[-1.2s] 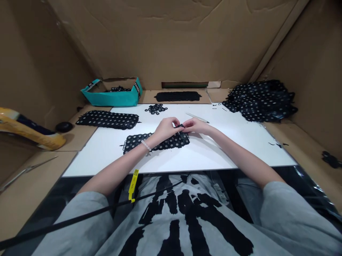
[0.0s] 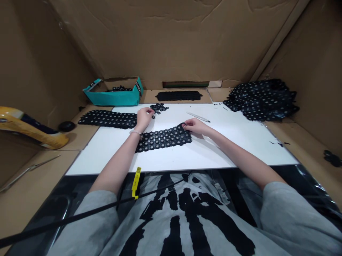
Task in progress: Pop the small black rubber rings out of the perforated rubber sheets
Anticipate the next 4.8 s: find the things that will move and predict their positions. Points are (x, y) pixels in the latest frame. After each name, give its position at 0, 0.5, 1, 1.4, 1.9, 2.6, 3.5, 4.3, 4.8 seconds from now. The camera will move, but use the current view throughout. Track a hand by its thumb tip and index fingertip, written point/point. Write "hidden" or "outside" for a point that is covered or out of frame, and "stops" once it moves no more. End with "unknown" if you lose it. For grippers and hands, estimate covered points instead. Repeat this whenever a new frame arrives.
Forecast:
black perforated rubber sheet: (163, 139) (162, 139) (164, 138) (166, 137) (165, 134) (168, 130) (171, 132) stops
left hand: (153, 112)/(154, 113) (150, 117)/(151, 117) (163, 129)/(163, 129) (166, 128)/(166, 129) (184, 129)/(183, 125) (158, 116)/(158, 116) (177, 122)/(178, 119) (160, 108)/(161, 105) (184, 127)/(182, 124)
right hand: (182, 129)/(183, 129) (181, 128)/(185, 130) (184, 126)/(187, 127) (183, 128)/(187, 129) (181, 128)/(185, 128) (186, 122)/(191, 123) (187, 122)/(185, 123) (192, 124)/(186, 125) (184, 124)/(183, 126)

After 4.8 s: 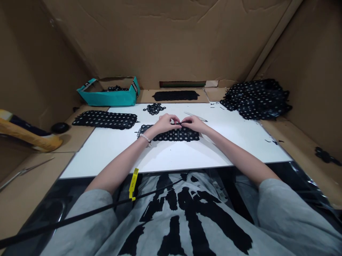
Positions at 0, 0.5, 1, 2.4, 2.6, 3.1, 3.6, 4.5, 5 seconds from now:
left hand: (181, 127)/(179, 124) (154, 109)/(155, 108) (175, 127)/(175, 127) (146, 105)/(142, 106) (155, 107)/(152, 108) (173, 119)/(172, 119) (175, 125)/(175, 124) (169, 119)/(170, 118) (173, 126)/(172, 127)
right hand: (182, 124)/(180, 126) (183, 125)/(182, 127) (185, 125)/(182, 125) (180, 126)/(179, 128) (179, 126)/(179, 128) (176, 125)/(176, 126) (176, 126)/(180, 130) (178, 127)/(180, 130) (175, 125)/(174, 127)

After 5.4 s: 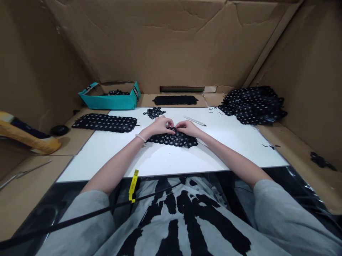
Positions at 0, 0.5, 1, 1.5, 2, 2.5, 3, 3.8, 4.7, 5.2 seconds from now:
left hand: (175, 132)/(172, 128) (158, 115)/(158, 116) (157, 113)/(157, 112) (172, 131)/(171, 129) (147, 113)/(147, 112) (169, 131)/(167, 128) (163, 124)/(162, 122) (169, 123)/(170, 123) (174, 127)/(173, 126) (151, 110)/(151, 110)

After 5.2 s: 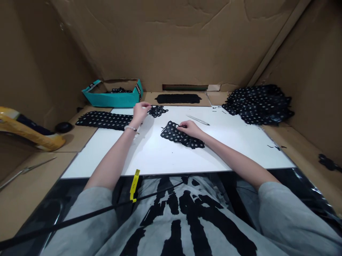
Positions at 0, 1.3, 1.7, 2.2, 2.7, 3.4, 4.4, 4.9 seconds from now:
left hand: (153, 108)/(153, 108) (157, 113)/(158, 111) (149, 109)/(150, 105) (174, 127)/(175, 124) (173, 123)/(172, 122) (171, 124)/(171, 123) (171, 129)/(172, 126) (169, 121)/(168, 122)

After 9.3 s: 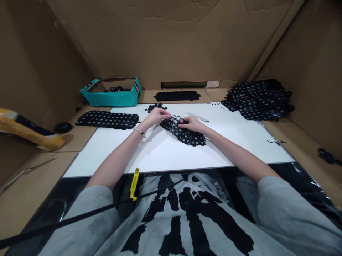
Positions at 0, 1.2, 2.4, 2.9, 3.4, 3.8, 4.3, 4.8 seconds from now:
left hand: (169, 116)/(168, 117) (167, 113)/(166, 115) (152, 107)/(153, 108) (145, 112)/(144, 112) (174, 120)/(173, 118) (176, 118)/(175, 119) (160, 109)/(159, 106) (176, 117)/(175, 119)

